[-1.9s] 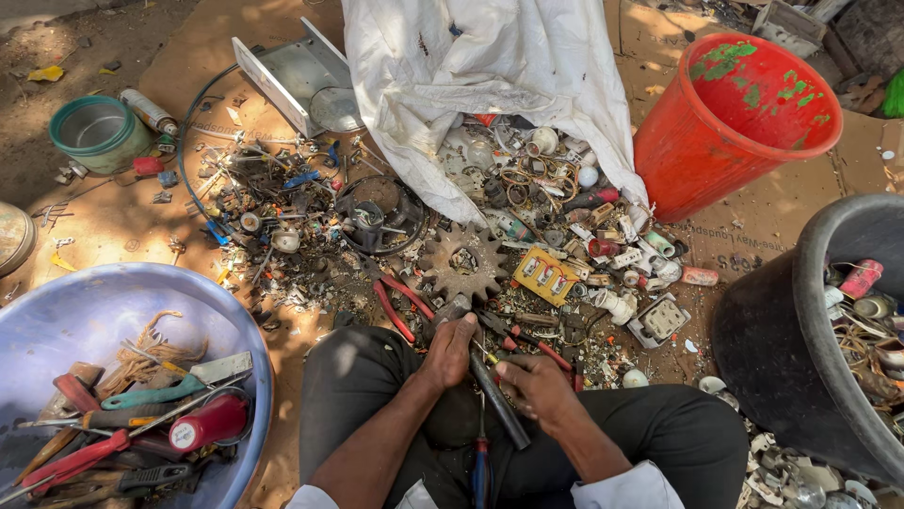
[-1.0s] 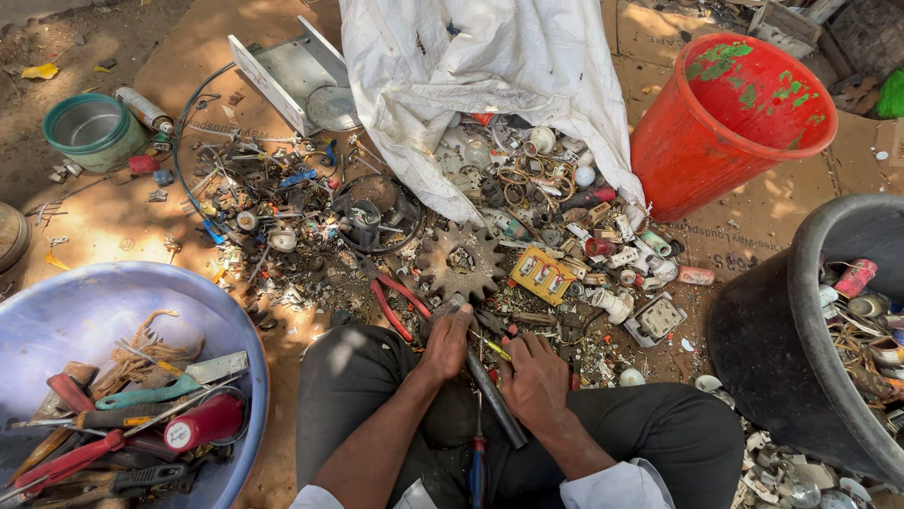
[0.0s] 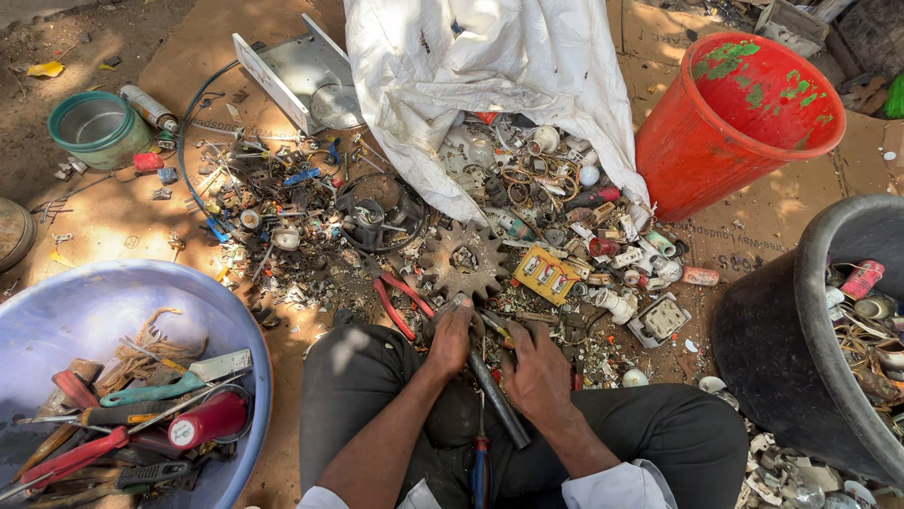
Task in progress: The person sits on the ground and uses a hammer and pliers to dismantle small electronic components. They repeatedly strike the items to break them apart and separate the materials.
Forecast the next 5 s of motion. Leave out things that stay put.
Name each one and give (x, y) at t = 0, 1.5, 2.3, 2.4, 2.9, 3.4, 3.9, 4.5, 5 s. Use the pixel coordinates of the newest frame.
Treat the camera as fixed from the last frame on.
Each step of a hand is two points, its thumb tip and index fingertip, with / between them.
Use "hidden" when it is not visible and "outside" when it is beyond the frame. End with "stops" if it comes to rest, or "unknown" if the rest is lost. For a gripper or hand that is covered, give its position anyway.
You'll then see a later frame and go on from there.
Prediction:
small yellow-handled screwdriver: (500, 331) (497, 340) (566, 354) (575, 356) (622, 365) (462, 346) (470, 338) (480, 353) (484, 355)
small white electrical component: (463, 303) (477, 323) (453, 324) (451, 322) (407, 308) (438, 319) (443, 314) (444, 319) hidden
left hand: (465, 300)/(478, 335) (479, 314)/(493, 340) (449, 304)/(470, 300) (447, 303)/(469, 298) (408, 289)/(420, 285) (439, 301)/(456, 297) (443, 299)/(463, 293) (444, 302)/(471, 298) (457, 318)/(484, 313)
right hand: (507, 356)/(514, 326) (490, 343)/(491, 326) (798, 491)/(806, 502) (770, 486)/(779, 496) (608, 379)/(604, 368) (460, 358)/(459, 362) (471, 348)/(462, 349) (480, 342)/(468, 350) (484, 348)/(467, 357)

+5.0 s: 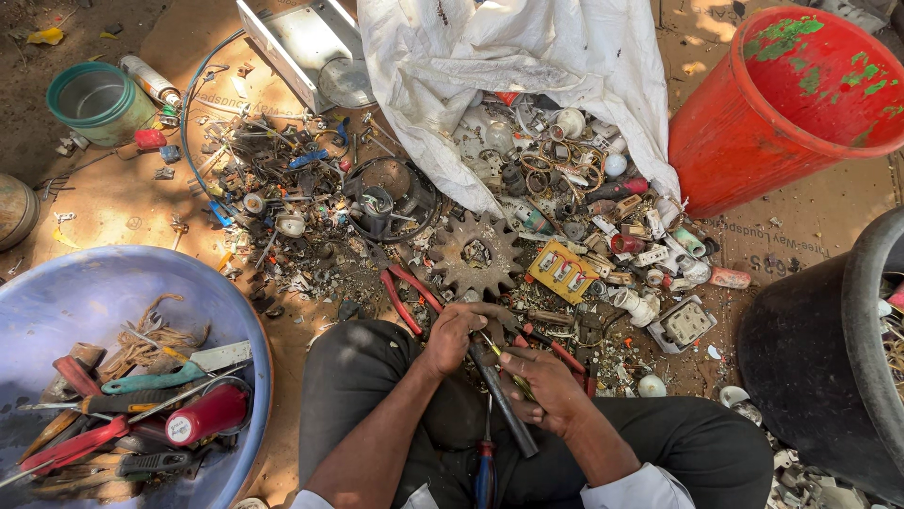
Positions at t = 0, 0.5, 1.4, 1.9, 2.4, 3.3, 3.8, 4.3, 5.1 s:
small yellow-handled screwdriver: (506, 362) (493, 356) (502, 350) (503, 348) (514, 365) (519, 374) (500, 354) (518, 383) (504, 358)
left hand: (479, 321)/(507, 316) (478, 328)/(510, 321) (471, 304)/(498, 315) (476, 308)/(499, 315) (481, 315)/(504, 323) (483, 327)/(512, 325) (486, 328)/(515, 326) (480, 329)/(516, 323) (476, 313)/(504, 321)
right hand: (505, 355)/(487, 363) (496, 368)/(491, 364) (502, 358)/(494, 364) (501, 359)/(496, 353) (512, 356)/(501, 362) (511, 365)/(502, 380) (507, 373)/(513, 359) (512, 362)/(505, 384) (504, 356)/(500, 366)

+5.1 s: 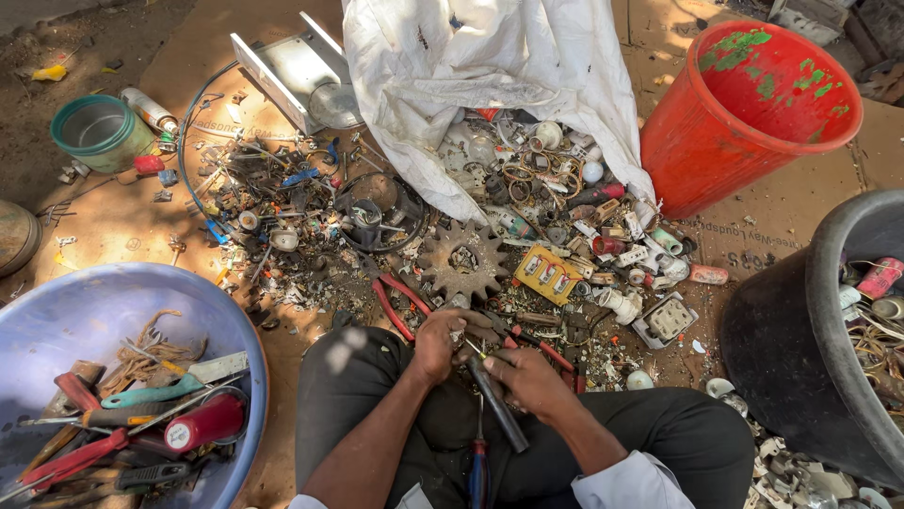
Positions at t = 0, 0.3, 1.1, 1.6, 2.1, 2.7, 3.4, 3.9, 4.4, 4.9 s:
small yellow-handled screwdriver: (487, 361) (489, 357) (488, 360) (481, 359) (495, 378) (482, 359) (479, 363) (506, 382) (499, 372) (499, 370)
left hand: (459, 317)/(486, 324) (453, 313)/(476, 318) (470, 332)/(492, 335) (465, 326)/(488, 331) (459, 331)/(489, 327) (465, 332)/(491, 333) (465, 328)/(485, 340) (457, 317)/(483, 318) stops
right hand: (487, 358)/(484, 368) (490, 358)/(482, 373) (484, 369)/(480, 378) (486, 369)/(491, 360) (492, 367)/(479, 382) (488, 372)/(493, 366) (496, 377)/(494, 350) (501, 363)/(485, 375) (494, 354)/(481, 373) (494, 352)/(480, 372)

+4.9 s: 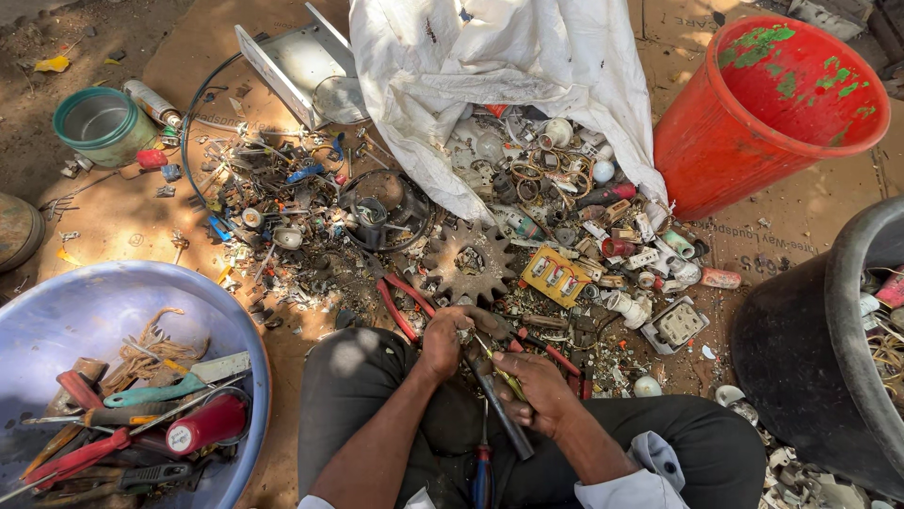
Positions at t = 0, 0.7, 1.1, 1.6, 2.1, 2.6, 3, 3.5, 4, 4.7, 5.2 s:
small yellow-handled screwdriver: (504, 373) (488, 357) (513, 363) (505, 397) stops
small white electrical component: (465, 334) (444, 318) (433, 310) (436, 321) (433, 329) (438, 343) (436, 346) (433, 351) (434, 351) (447, 358) hidden
pliers with pink and black handles: (520, 339) (520, 339) (520, 339) (511, 344) (554, 361) (456, 440) (449, 446) (452, 445) (454, 445) (455, 454) (467, 442)
left hand: (464, 320)/(491, 325) (465, 327)/(491, 333) (431, 292)/(442, 286) (427, 290)/(446, 306) (434, 308)/(449, 313) (439, 329)/(455, 328) (435, 333)/(451, 334) (437, 338)/(448, 345) (437, 339)/(451, 346) (451, 348)/(461, 346) (463, 343)/(473, 348)
right hand: (499, 354)/(485, 374) (485, 367)/(492, 369) (510, 365)/(513, 365) (521, 364)/(530, 333) (557, 383)/(549, 384) (492, 497)/(460, 453) (488, 503)/(457, 460) (498, 499)/(451, 446) (496, 495)/(475, 470) (478, 499)/(472, 480) (478, 486)/(471, 472)

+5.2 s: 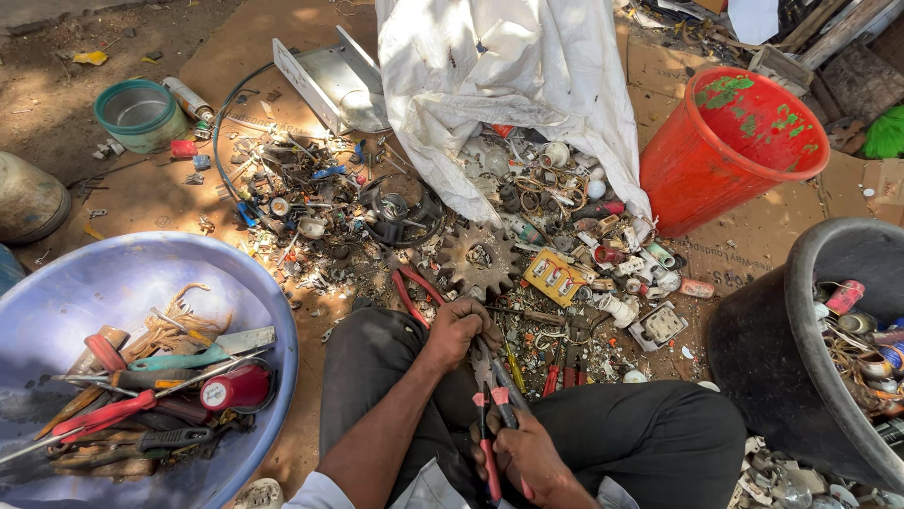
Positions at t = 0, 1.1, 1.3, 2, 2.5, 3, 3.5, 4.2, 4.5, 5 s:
pliers with pink and black handles: (490, 396) (489, 388) (490, 386) (493, 386) (497, 350) (497, 384) (492, 380) (488, 385) (493, 384) (496, 362)
left hand: (478, 321)/(488, 325) (469, 298)/(465, 308) (473, 297)/(475, 311) (470, 297)/(479, 317) (437, 283)/(459, 312) (442, 276)/(470, 314) (448, 280)/(476, 319) (446, 282)/(470, 320) (460, 287)/(472, 324) (430, 275)/(460, 311)
right hand: (495, 442)/(489, 429) (505, 438)/(482, 411) (506, 436)/(487, 413) (500, 420)/(501, 389) (515, 371)/(519, 355) (508, 427)/(487, 412) (513, 423)/(492, 405) (505, 435)/(498, 415) (506, 421)/(505, 405) (511, 403)/(503, 375)

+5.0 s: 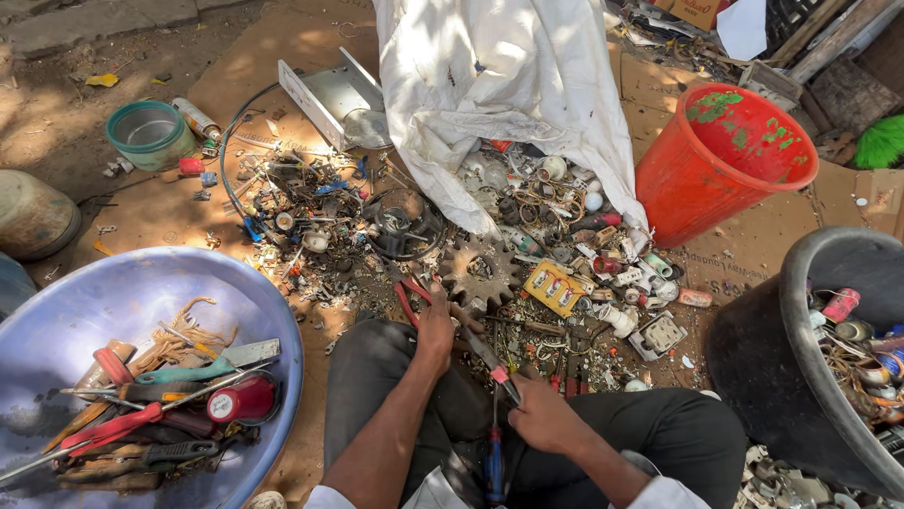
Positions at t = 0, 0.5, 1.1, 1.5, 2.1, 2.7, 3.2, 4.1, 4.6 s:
small white electrical component: hidden hidden hidden hidden hidden (498, 372) (500, 363) (485, 340) hidden
pliers with pink and black handles: (499, 373) (496, 384) (493, 391) (498, 339) (508, 400) (542, 430) (538, 429) (539, 382) (532, 400)
left hand: (433, 288)/(463, 323) (443, 287)/(473, 323) (465, 301)/(474, 337) (431, 285)/(454, 307) (494, 317)/(495, 334) (507, 353)/(512, 350) (498, 355)/(506, 348) (479, 310)/(498, 330) (495, 328)/(487, 349)
right hand: (514, 414)/(506, 386) (521, 431)/(498, 411) (510, 431)/(508, 421) (515, 364)/(520, 351) (526, 457)/(518, 434) (562, 471)/(559, 466) (558, 485)/(551, 473) (559, 414)/(550, 384) (549, 429)/(541, 407)

